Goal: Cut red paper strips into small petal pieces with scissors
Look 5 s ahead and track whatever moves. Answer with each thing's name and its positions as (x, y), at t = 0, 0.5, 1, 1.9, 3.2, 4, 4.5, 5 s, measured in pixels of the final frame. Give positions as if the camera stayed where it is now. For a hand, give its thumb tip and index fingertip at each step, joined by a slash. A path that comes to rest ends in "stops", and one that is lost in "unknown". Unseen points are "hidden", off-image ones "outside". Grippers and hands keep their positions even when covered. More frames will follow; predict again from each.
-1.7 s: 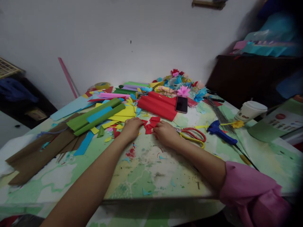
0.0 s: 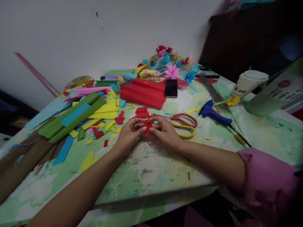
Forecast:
left hand: (148, 128)/(145, 122) (147, 127)/(145, 123) (148, 128)/(147, 122) (147, 128)/(145, 121) (146, 128)/(147, 121) (147, 125)/(145, 123) (153, 135)/(152, 125) (151, 129)/(149, 128)
right hand: (149, 129)/(147, 122) (149, 130)/(149, 126) (150, 129)/(150, 127) (153, 130)/(144, 130) (148, 126)/(155, 136) (151, 129)/(151, 130) (152, 129)/(152, 131) (152, 128)/(154, 131)

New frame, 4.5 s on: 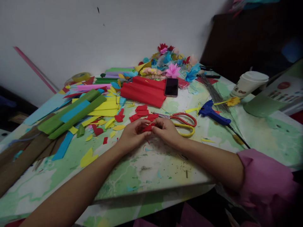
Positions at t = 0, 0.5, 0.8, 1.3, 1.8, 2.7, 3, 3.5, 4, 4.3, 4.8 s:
small folded red paper strip: (149, 127) (149, 127) (149, 127) (149, 127) (150, 127) (150, 128) (147, 133) (151, 131) (153, 120) (151, 127) (151, 125)
left hand: (153, 133)/(152, 124) (151, 127)/(149, 126) (149, 127)/(148, 124) (149, 129)/(150, 125) (148, 130)/(148, 130) (149, 126)/(140, 137) (150, 129)/(143, 138) (151, 131)/(143, 140) (144, 124)/(143, 121) (152, 129)/(153, 120) (149, 128)/(151, 123)
right hand: (152, 128)/(151, 130) (152, 126)/(153, 129) (152, 125)/(154, 128) (153, 125)/(154, 129) (153, 122)/(155, 129) (153, 122)/(158, 129) (148, 128)/(154, 134) (150, 129)/(160, 136) (156, 115)/(161, 127) (151, 121)/(154, 133) (151, 121)/(152, 132)

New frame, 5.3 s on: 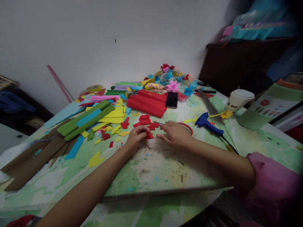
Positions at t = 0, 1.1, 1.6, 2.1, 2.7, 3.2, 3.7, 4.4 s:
scissors with red and yellow handles: (176, 127) (161, 127) (161, 128) (169, 128) (166, 132) stops
small folded red paper strip: (150, 135) (155, 132) (155, 130) (146, 126) stops
left hand: (149, 134)/(150, 132) (159, 134)/(158, 133) (158, 130)/(155, 129) (150, 127)/(145, 122) (149, 127)/(144, 120) (149, 128)/(143, 120) (149, 127)/(143, 120) (146, 125)/(142, 119)
right hand: (159, 133)/(163, 133) (156, 135)/(160, 121) (155, 135)/(161, 123) (165, 135)/(166, 126) (162, 140)/(163, 127) (162, 141)/(163, 129) (162, 141)/(164, 131) (161, 142)/(164, 133)

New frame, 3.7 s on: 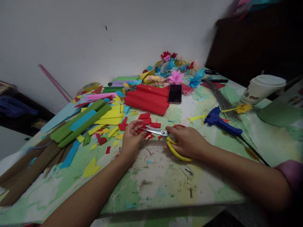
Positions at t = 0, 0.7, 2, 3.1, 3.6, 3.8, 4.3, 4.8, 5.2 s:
small folded red paper strip: (143, 129) (143, 130) (144, 131) (144, 132) (145, 132) (144, 132) (157, 145) (157, 142) (155, 141)
left hand: (149, 130)/(142, 121) (145, 128)/(140, 120) (146, 129)/(140, 119) (145, 129)/(139, 119) (146, 129)/(139, 119) (146, 129)/(139, 119) (161, 139)/(154, 126) (164, 146)/(159, 129) (163, 145)/(157, 127)
right hand: (165, 146)/(167, 133) (164, 146)/(167, 135) (164, 146)/(168, 136) (164, 147)/(168, 136) (164, 146)/(167, 136) (164, 146)/(167, 136) (162, 143)/(161, 130) (162, 146)/(157, 131) (163, 145)/(160, 131)

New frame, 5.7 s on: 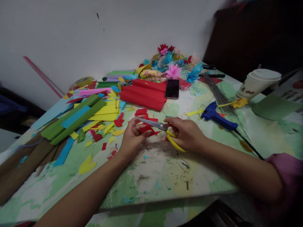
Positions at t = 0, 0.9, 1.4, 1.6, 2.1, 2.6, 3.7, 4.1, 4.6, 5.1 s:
small folded red paper strip: (145, 129) (141, 126) (142, 127) (142, 127) (142, 126) (140, 126) (143, 126) (142, 125) (141, 125) (139, 123)
left hand: (153, 131)/(145, 117) (147, 130)/(138, 114) (149, 132)/(142, 116) (148, 131)/(141, 116) (146, 127)/(140, 114) (144, 125)/(138, 113) (145, 126)/(137, 113) (146, 127)/(138, 113) (144, 126)/(137, 113) (144, 124)/(136, 113)
right hand: (162, 139)/(163, 123) (163, 140)/(165, 126) (163, 142)/(165, 127) (163, 142)/(165, 128) (163, 142)/(167, 131) (163, 142)/(168, 133) (163, 142)/(167, 131) (163, 142)/(166, 132) (163, 141)/(167, 133) (162, 139)/(166, 128)

